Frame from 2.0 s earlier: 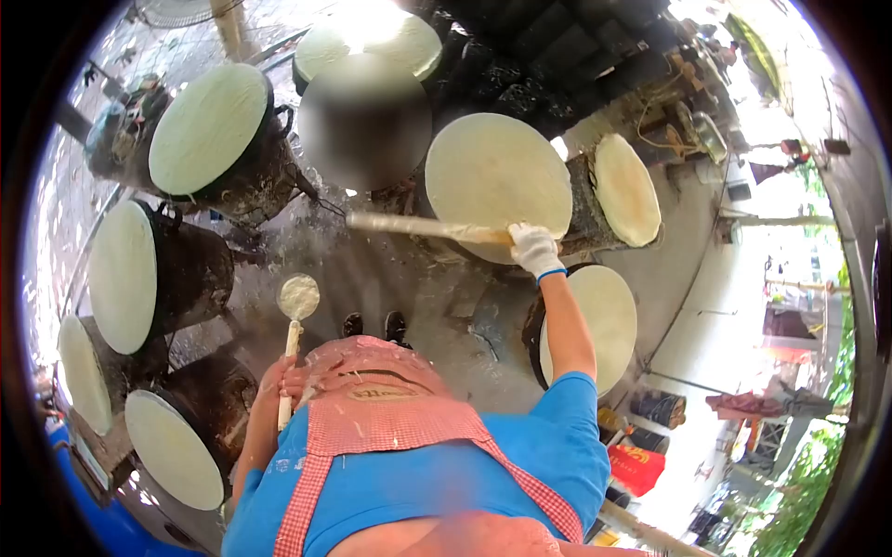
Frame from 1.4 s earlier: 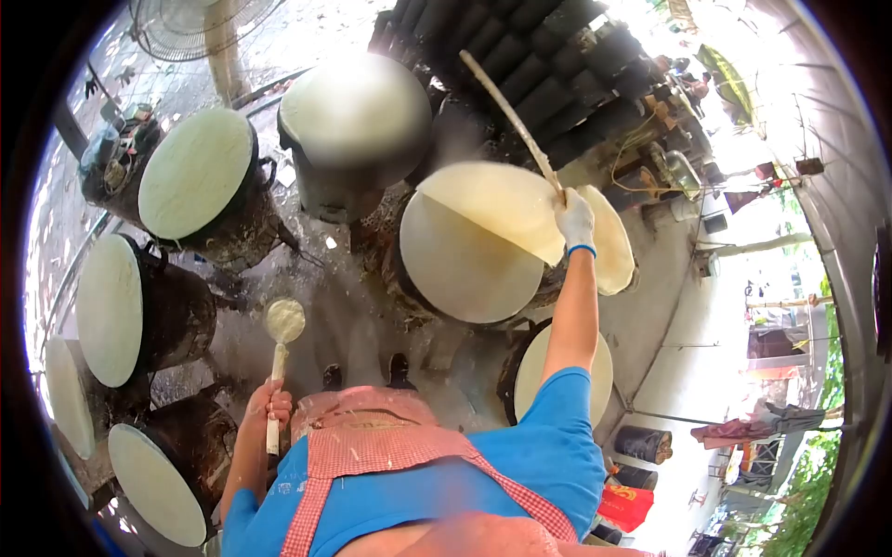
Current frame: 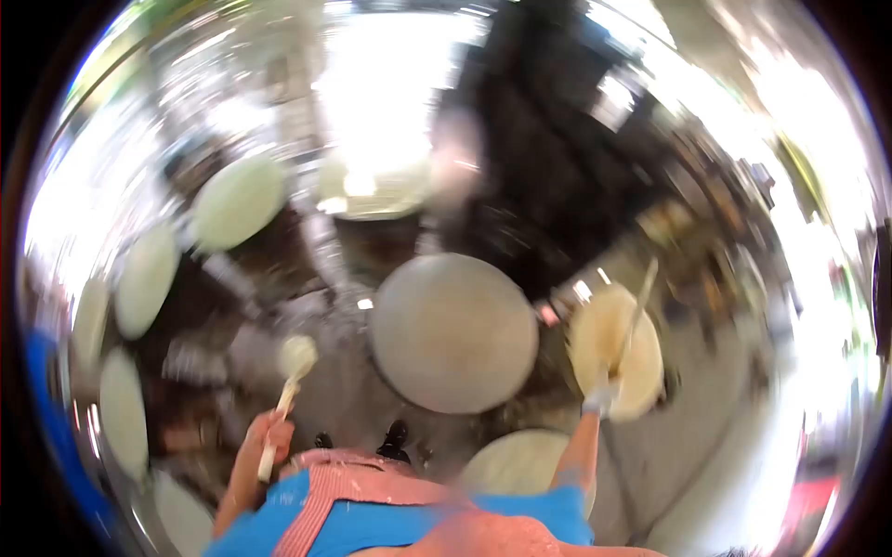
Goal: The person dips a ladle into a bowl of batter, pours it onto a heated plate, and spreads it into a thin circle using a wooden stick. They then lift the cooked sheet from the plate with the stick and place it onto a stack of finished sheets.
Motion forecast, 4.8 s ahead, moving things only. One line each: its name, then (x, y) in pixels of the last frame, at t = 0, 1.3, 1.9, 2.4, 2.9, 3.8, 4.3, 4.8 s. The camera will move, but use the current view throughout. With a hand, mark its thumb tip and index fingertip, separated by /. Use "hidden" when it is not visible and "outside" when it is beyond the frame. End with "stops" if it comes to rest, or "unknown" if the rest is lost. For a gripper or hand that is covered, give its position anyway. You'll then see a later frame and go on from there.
long-handled metal ladle: (287, 397) outside hidden (168, 467) (418, 325) (351, 301) (332, 307) (315, 310)
flat wooden spreading stick: (634, 323) (178, 553) (158, 548) (231, 472) (474, 449) (475, 353) (448, 342) (453, 342)
left hand: (276, 409)/(287, 407) outside unknown
right hand: (606, 364)/(612, 371) outside/(185, 545) (177, 544)/(180, 539) (279, 501)/(291, 493) (463, 481)/(476, 473) (461, 393)/(466, 394) (426, 376)/(431, 373) (455, 395)/(454, 391)

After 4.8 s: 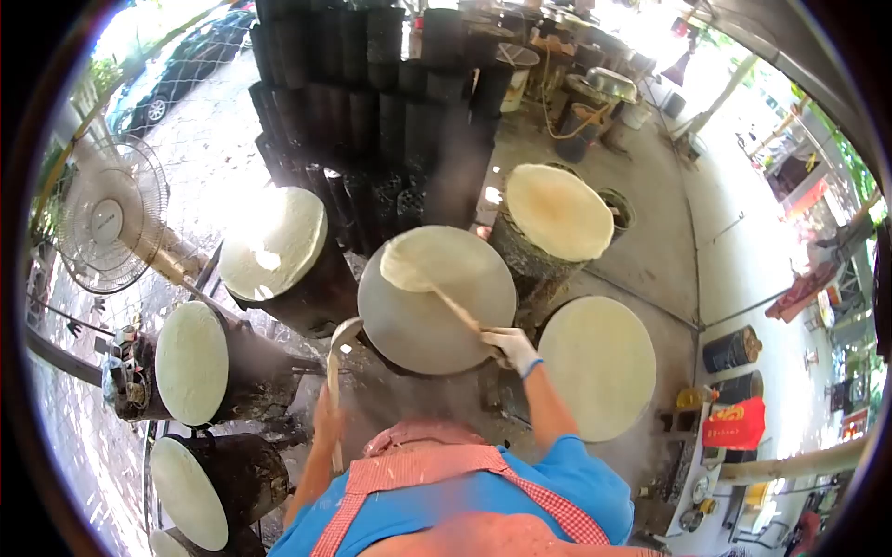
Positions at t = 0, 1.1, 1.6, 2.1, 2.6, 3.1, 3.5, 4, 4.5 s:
long-handled metal ladle: (333, 376) (328, 437) (328, 448) (316, 463) (286, 466) (278, 485) (310, 468) (343, 453) (336, 459)
flat wooden spreading stick: (449, 302) (430, 313) (439, 331) (487, 358) (426, 399) (469, 365) (482, 350) (460, 364) (472, 322)
left hand: (342, 412)/(329, 382) (349, 463)/(330, 444) (351, 472)/(330, 454) (331, 486)/(315, 468) (289, 497)/(287, 470) (284, 517)/(286, 491) (304, 494)/(310, 491) (336, 465)/(334, 481) (332, 476)/(331, 490)
right hand: (486, 336)/(482, 335) (489, 325)/(484, 327) (502, 328)/(496, 329) (560, 369)/(550, 366) (438, 436)/(448, 429) (476, 412)/(483, 407) (489, 391)/(494, 387) (475, 398)/(482, 393) (480, 357)/(479, 354)

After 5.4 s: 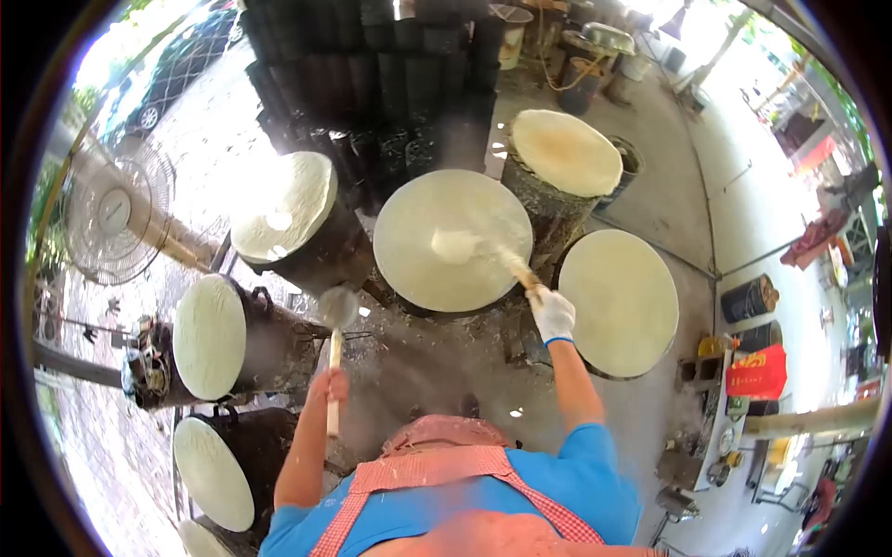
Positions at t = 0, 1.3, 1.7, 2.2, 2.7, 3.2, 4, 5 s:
long-handled metal ladle: (334, 355) (327, 362) (290, 391) (268, 368) (302, 350) (352, 318) (369, 464) outside
flat wooden spreading stick: (507, 258) (366, 264) (241, 283) (225, 155) (523, 13) (647, 163) (303, 272) outside
thin round cooked sheet: (283, 206) (283, 206) (283, 206) (267, 173) (416, 68) (564, 155) hidden hidden
left hand: (332, 365)/(326, 378) (330, 371)/(332, 363) (295, 398)/(293, 403) (272, 378)/(266, 387) (302, 359)/(294, 369) (344, 329)/(340, 336) (372, 461)/(373, 461) outside
right hand: (528, 293)/(535, 294) (413, 326)/(425, 308) (292, 270)/(285, 252) (248, 152)/(253, 148) (482, 64)/(487, 64) (608, 182)/(607, 182) (370, 275)/(364, 268) outside

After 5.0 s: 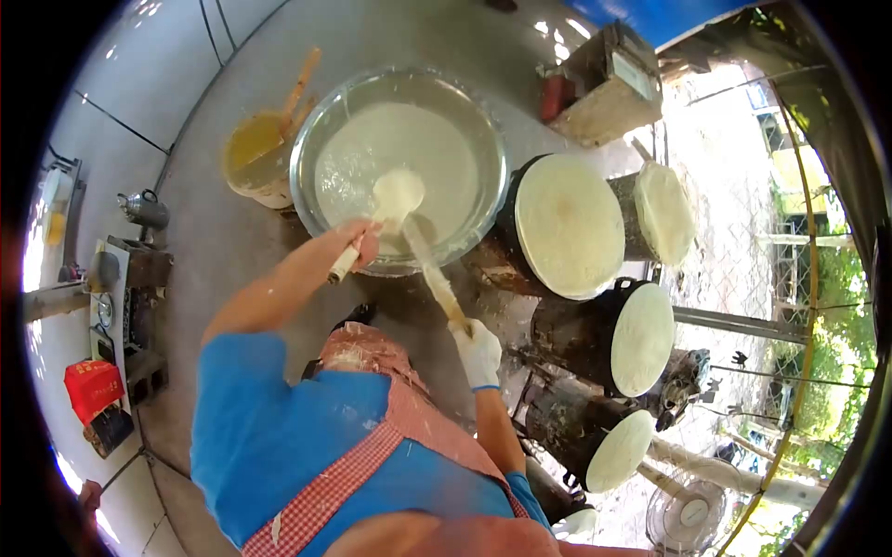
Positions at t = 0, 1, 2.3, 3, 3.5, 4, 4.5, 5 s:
long-handled metal ladle: (371, 230) (579, 249) (589, 541) (608, 499) (604, 492) (607, 489) (613, 486) (614, 483)
flat wooden spreading stick: (435, 276) (588, 329) outside (559, 556) (565, 554) (568, 544) stops
left hand: (377, 225)/(376, 234) (537, 265)/(521, 270) (587, 538)/(592, 545) (606, 488)/(610, 493) (599, 485)/(606, 486) (599, 489)/(607, 483) stops
right hand: (455, 323)/(465, 324) (554, 396)/(547, 394) (541, 556)/outside outside/(545, 556) outside/(545, 556) (544, 556)/(543, 553) outside/(539, 555) outside

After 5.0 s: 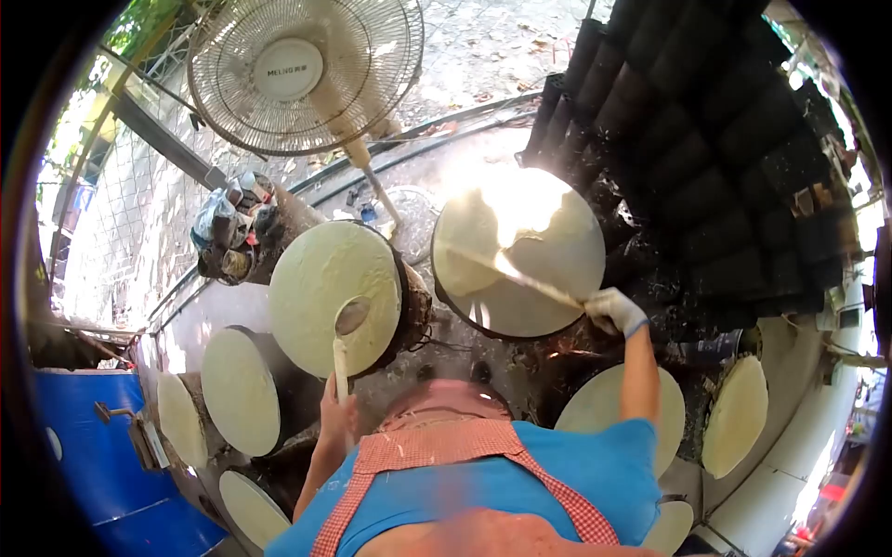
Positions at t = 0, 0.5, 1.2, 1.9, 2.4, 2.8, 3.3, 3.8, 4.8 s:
long-handled metal ladle: (340, 362) (320, 368) (286, 407) (315, 396) (357, 381) (355, 393) (336, 391) (354, 350) (384, 384)
flat wooden spreading stick: (514, 276) (553, 348) (463, 345) (543, 323) (513, 342) (605, 265) (509, 324) (541, 312) (449, 341)
left hand: (354, 399)/(338, 371) (325, 406)/(315, 377) (278, 439)/(293, 412) (308, 429)/(322, 406) (345, 396)/(333, 414) (346, 412)/(338, 435) (332, 409)/(346, 397) (346, 359)/(342, 371) (384, 387)/(392, 388)
right hand: (589, 312)/(579, 306) (606, 411)/(602, 405) (454, 386)/(465, 380) (527, 368)/(531, 368) (518, 385)/(526, 380) (590, 296)/(587, 299) (505, 365)/(504, 364) (556, 350)/(564, 349) (475, 419)/(492, 407)

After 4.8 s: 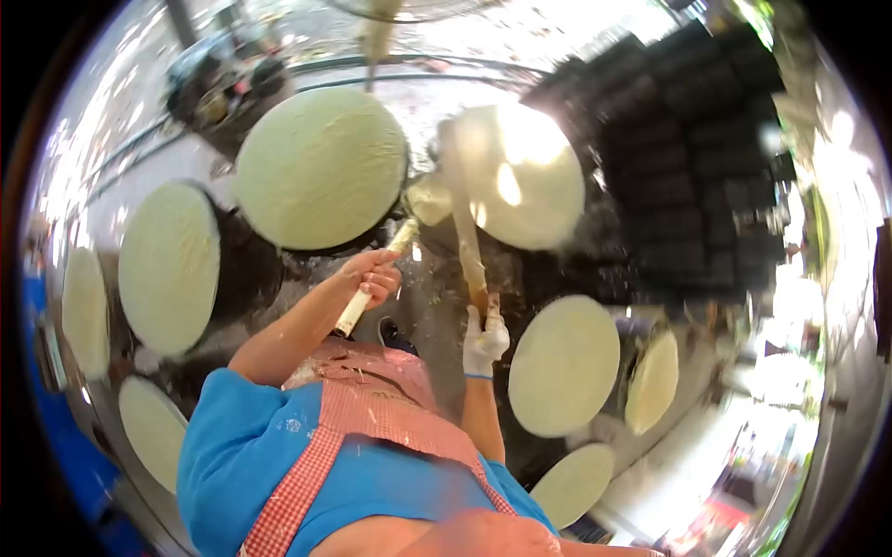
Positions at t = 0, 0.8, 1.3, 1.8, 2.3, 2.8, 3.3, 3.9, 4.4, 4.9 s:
long-handled metal ladle: (394, 249) (281, 492) (315, 529) (302, 532) (245, 511) (236, 515) outside outside hidden outside
flat wooden spreading stick: (464, 223) (229, 364) (226, 502) (129, 512) hidden (72, 252) (173, 514) (257, 549) outside outside
thin round cooked sheet: (151, 429) (151, 429) (170, 512) (141, 481) (65, 343) (85, 317) (84, 325) stops
left hand: (392, 253)/(404, 254) (288, 493)/(287, 491) (328, 533)/(327, 530) (311, 534)/(307, 529) (258, 516)/(250, 514) (246, 521)/(236, 512) outside outside outside outside
right hand: (473, 308)/(492, 298) (274, 374)/(278, 355) (208, 461)/(194, 464) (113, 465)/(109, 457) (54, 296)/(56, 297) (85, 271)/(98, 257) (156, 496)/(155, 489) (253, 543)/(245, 530) outside (244, 555)/(244, 546)

